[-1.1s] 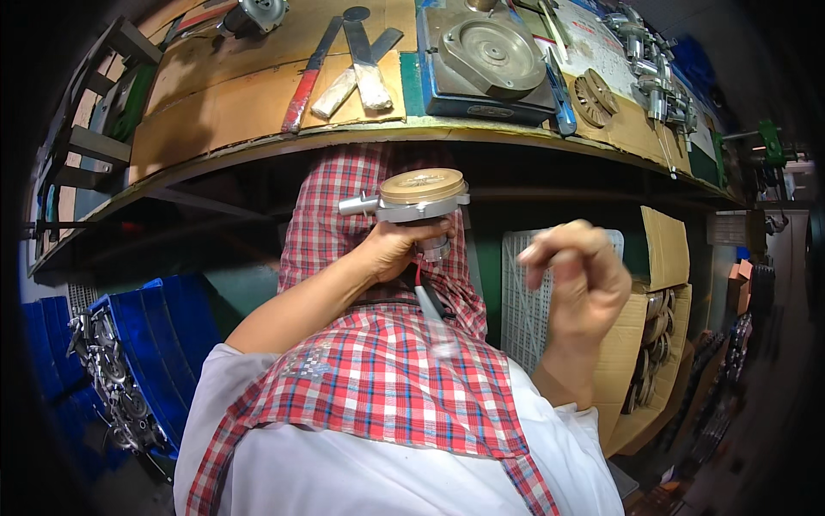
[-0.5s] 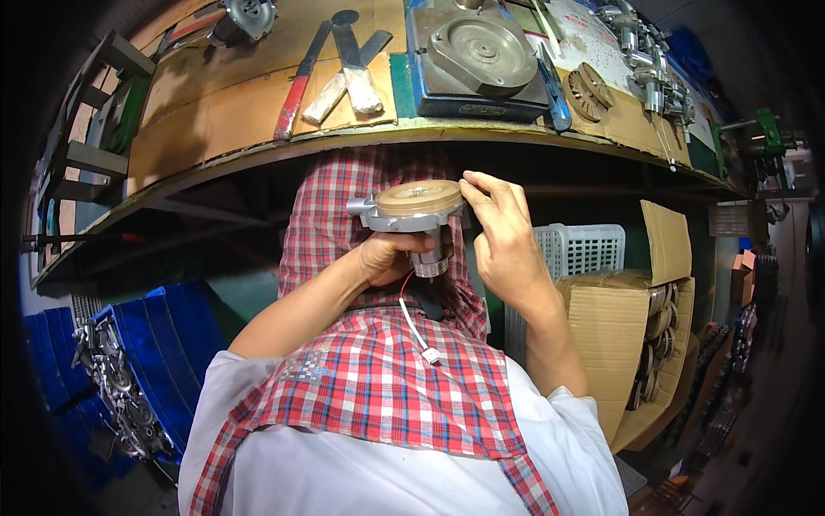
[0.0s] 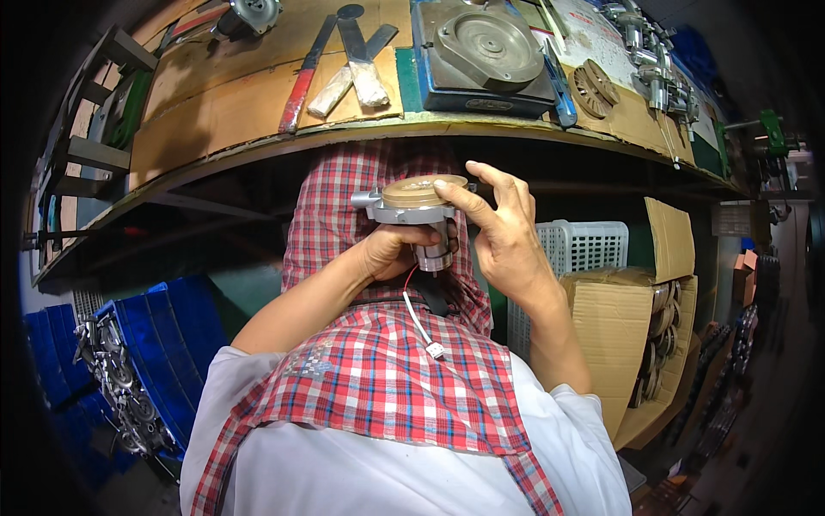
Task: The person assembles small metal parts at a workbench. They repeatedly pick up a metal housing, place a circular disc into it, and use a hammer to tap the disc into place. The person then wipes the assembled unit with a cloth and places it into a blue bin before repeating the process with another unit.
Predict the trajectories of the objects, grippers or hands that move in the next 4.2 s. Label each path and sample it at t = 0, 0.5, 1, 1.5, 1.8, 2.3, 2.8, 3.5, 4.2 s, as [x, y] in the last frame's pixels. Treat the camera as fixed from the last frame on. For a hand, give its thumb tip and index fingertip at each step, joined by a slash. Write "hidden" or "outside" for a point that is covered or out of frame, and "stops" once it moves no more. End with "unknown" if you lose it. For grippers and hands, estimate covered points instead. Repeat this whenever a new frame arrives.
metal housing with fitted tan disc: [418, 209] [422, 204] [455, 197] [688, 52] [648, 26] [634, 15] stops
open metal housing with motor: [250, 14] [250, 14] [250, 14] [250, 14] [250, 14] [250, 14] [250, 14] [247, 31] [209, 34]
tan finned impeller disc: [601, 81] [601, 81] [601, 81] [601, 81] [601, 81] [597, 80] [516, 22] [495, 42] [495, 42]
pale-handled brush: [553, 17] [553, 17] [553, 17] [553, 17] [553, 17] [553, 17] [553, 17] [550, 27] [578, 23]
left hand: [437, 242]/[450, 211] [432, 242]/[453, 209] [450, 232]/[458, 208] [412, 187]/[405, 128] [332, 139]/[322, 112] [284, 121]/[286, 96] [249, 111]/[256, 84] [258, 46]/[236, 18] [219, 44]/[208, 35]
right hand: [494, 223]/[447, 182] [499, 217]/[485, 159] [432, 251]/[453, 206] [658, 55]/[648, 58] [631, 38]/[650, 55] [594, 75]/[615, 71] [500, 64]/[512, 19] [547, 30]/[560, 36] [564, 10]/[564, 8]

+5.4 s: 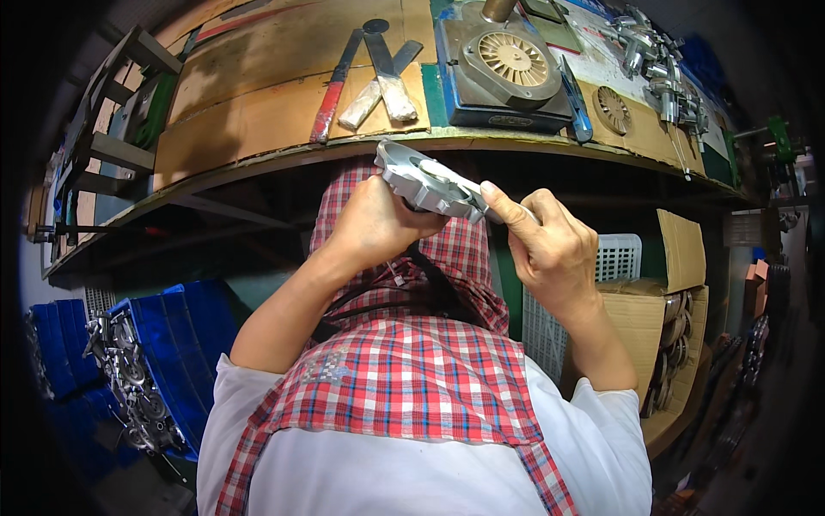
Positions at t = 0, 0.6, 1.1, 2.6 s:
open metal housing with motor: [429, 184] [434, 189] [439, 185] [517, 65]
pale-handled brush: [462, 183] [524, 133] [568, 32] hidden
left hand: [441, 225]/[439, 192] [433, 225]/[434, 199] [450, 235]/[448, 203] [437, 70]/[432, 70]
right hand: [516, 219]/[488, 185] [556, 164]/[536, 139] [572, 42]/[568, 29] [515, 56]/[520, 37]

